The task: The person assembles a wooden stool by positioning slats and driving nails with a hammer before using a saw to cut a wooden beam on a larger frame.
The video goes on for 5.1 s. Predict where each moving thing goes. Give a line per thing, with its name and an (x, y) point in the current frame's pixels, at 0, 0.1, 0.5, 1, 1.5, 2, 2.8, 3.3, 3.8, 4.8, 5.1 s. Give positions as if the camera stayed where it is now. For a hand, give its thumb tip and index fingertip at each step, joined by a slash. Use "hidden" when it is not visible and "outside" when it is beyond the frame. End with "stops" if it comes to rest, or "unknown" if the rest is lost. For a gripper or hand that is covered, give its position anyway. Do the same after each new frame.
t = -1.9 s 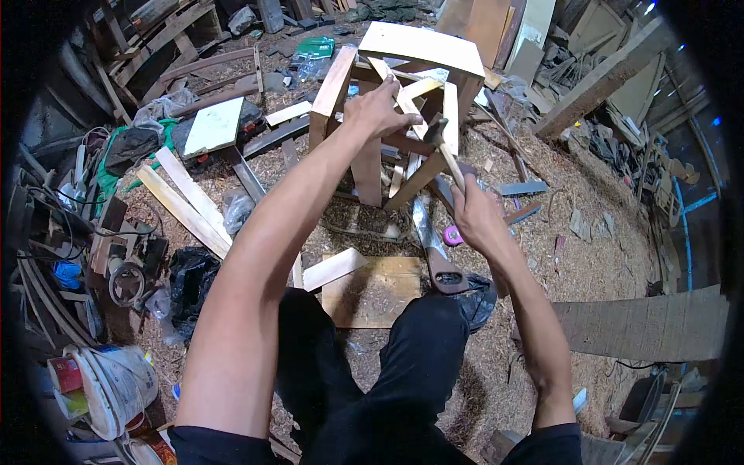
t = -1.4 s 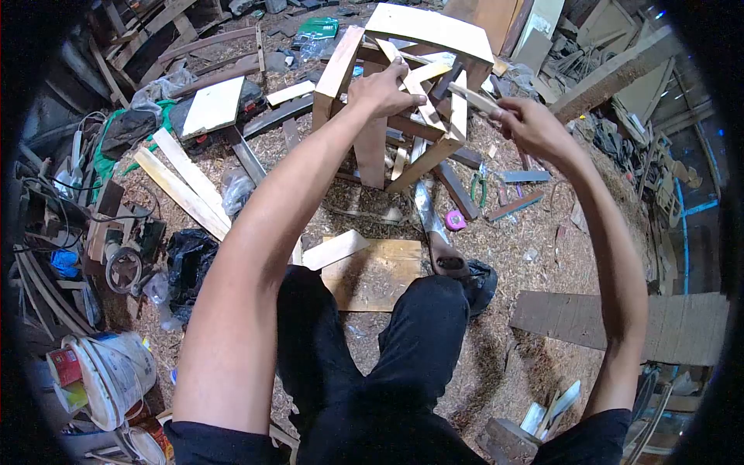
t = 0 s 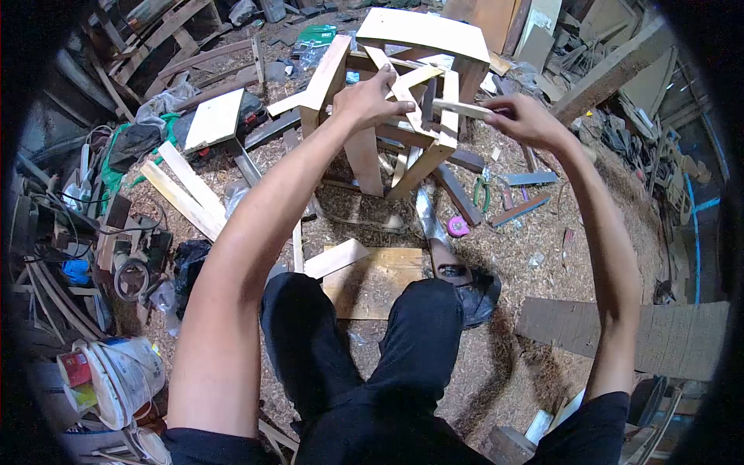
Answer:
wooden-handled hammer: (467, 110) (476, 109) (455, 147) (464, 108) (470, 112) (468, 120) (468, 153) (464, 155) (467, 158) (472, 132) (469, 99)
right hand: (487, 116)/(484, 108) (491, 130)/(485, 111) (478, 176)/(461, 136) (486, 138)/(473, 102) (490, 122)/(479, 109) (486, 125)/(475, 118) (482, 177)/(481, 150) (474, 182)/(477, 150) (476, 185)/(476, 155) (490, 146)/(480, 132) (489, 107)/(490, 108)

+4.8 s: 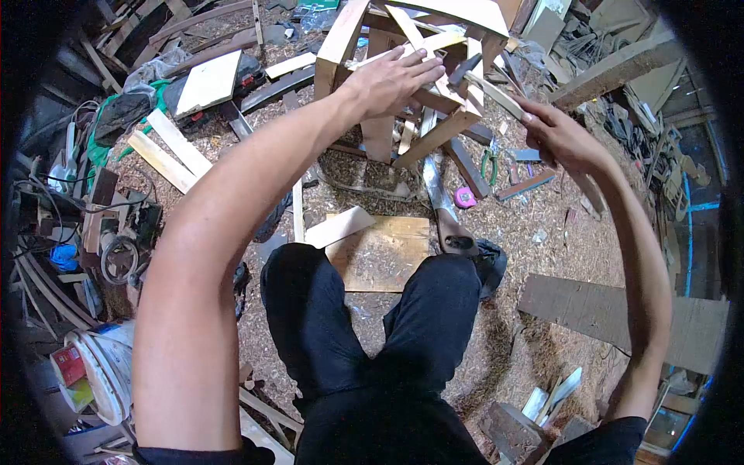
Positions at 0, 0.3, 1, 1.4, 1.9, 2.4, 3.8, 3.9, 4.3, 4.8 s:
wooden-handled hammer: (505, 101) (500, 69) (495, 64) (490, 83) (504, 119) (460, 137) (505, 114) (482, 126) (509, 108) (489, 97)
left hand: (402, 93)/(445, 66) (402, 94)/(446, 64) (407, 98)/(445, 66) (403, 101)/(445, 68) (390, 101)/(447, 63) (390, 94)/(447, 61) (405, 83)/(447, 62) (404, 83)/(446, 61) (410, 85)/(445, 64) (411, 80)/(444, 63)
right hand: (524, 118)/(510, 102) (522, 79)/(519, 81) (516, 75)/(509, 74) (513, 91)/(505, 85) (516, 166)/(519, 121) (455, 166)/(474, 138) (504, 153)/(514, 111) (488, 166)/(491, 126) (519, 136)/(516, 101) (522, 123)/(503, 86)

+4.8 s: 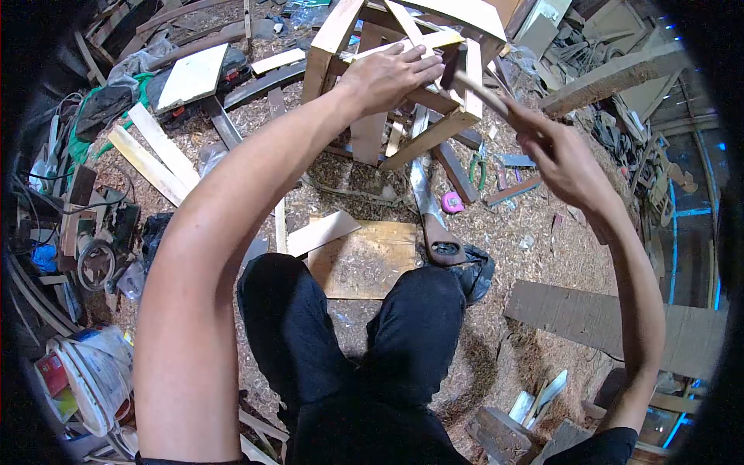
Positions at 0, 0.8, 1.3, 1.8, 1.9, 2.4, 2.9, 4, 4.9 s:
wooden-handled hammer: (494, 102) (521, 94) (528, 85) (520, 114) (515, 108) (489, 114) (516, 85) (515, 81) (507, 84)
right hand: (527, 131)/(510, 91) (535, 124)/(526, 87) (542, 115)/(535, 83) (530, 139)/(527, 113) (527, 140)/(522, 108) (515, 150)/(500, 108) (529, 121)/(523, 81) (531, 122)/(521, 75) (523, 134)/(518, 87)

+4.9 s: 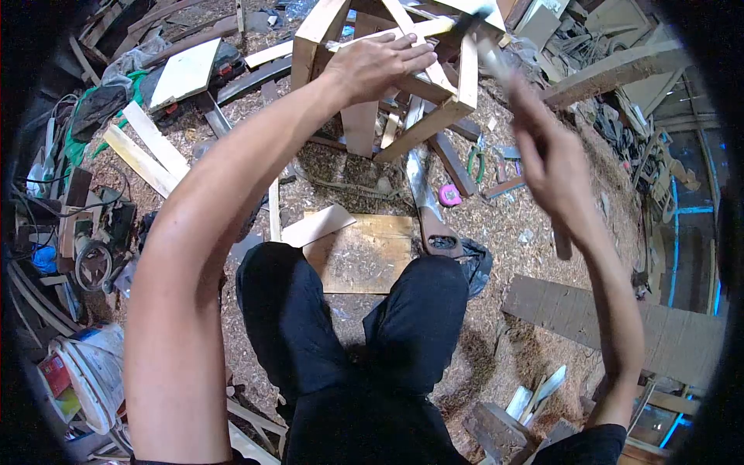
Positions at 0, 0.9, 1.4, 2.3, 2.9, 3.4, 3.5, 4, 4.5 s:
wooden-handled hammer: (502, 74) (509, 81) (498, 101) (480, 104) (482, 105) (521, 82) (485, 108) (487, 107) (481, 113)
right hand: (520, 128)/(514, 77) (516, 140)/(510, 90) (515, 143)/(506, 95) (514, 140)/(495, 91) (504, 145)/(494, 94) (524, 127)/(531, 77) (504, 146)/(494, 101) (497, 160)/(498, 114) (500, 163)/(489, 114)

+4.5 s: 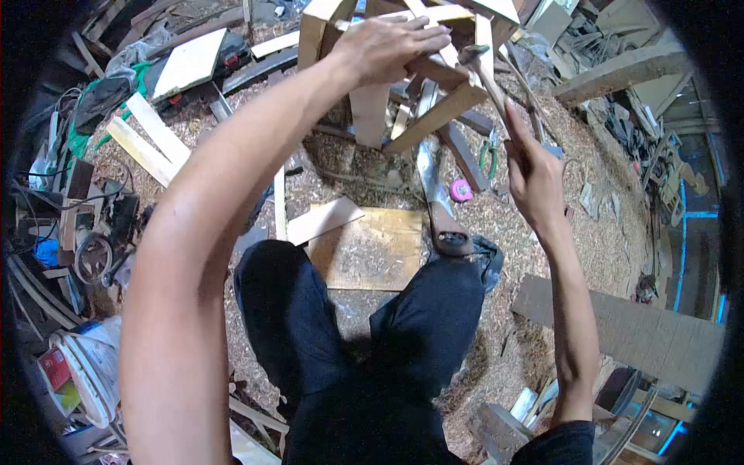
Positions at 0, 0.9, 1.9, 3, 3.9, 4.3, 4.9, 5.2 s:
wooden-handled hammer: (499, 102) (519, 66) (538, 69) (527, 75) (528, 66) (505, 64) (544, 45) (519, 38)
wooden stool frame with crossed slats: (394, 64) (393, 58) (394, 59) (394, 58) (395, 54) (387, 60) (389, 104) (361, 84)
left hand: (406, 58)/(453, 36) (410, 50)/(448, 36) (408, 49)/(452, 40) (404, 47)/(450, 37) (395, 20)/outside (344, 14)/(313, 6) outside outside
right hand: (518, 156)/(508, 103) (524, 126)/(518, 78) (540, 112)/(544, 64) (537, 132)/(537, 78) (512, 72)/(515, 80) (474, 66)/(484, 68) (511, 50)/(511, 49) (478, 51)/(490, 44)

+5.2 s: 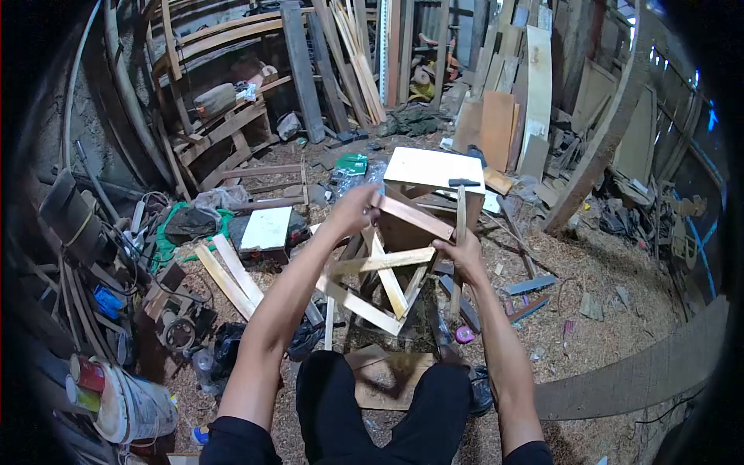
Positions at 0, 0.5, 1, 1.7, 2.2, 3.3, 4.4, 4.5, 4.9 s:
wooden-handled hammer: (460, 224) (471, 230) (456, 241) (452, 240) (438, 228) (235, 347) (231, 308) (234, 291) (363, 215)
black plastic bag: (227, 346) (227, 346) (227, 346) (227, 346) (227, 346) (234, 367) stops
left hand: (379, 207)/(379, 186) (365, 217)/(352, 242) (355, 215)/(349, 211) (406, 265)/(410, 247) (364, 272)/(371, 261) (234, 360)/(231, 356) (234, 322)/(236, 319) (240, 308)/(240, 305) (348, 241)/(348, 237)
right hand: (435, 244)/(446, 233) (441, 245)/(455, 241) (423, 250)/(441, 256) (415, 256)/(435, 255) (420, 244)/(432, 235) (239, 355)/(240, 348) (237, 319)/(243, 312) (242, 301)/(248, 298) (365, 234)/(369, 227)

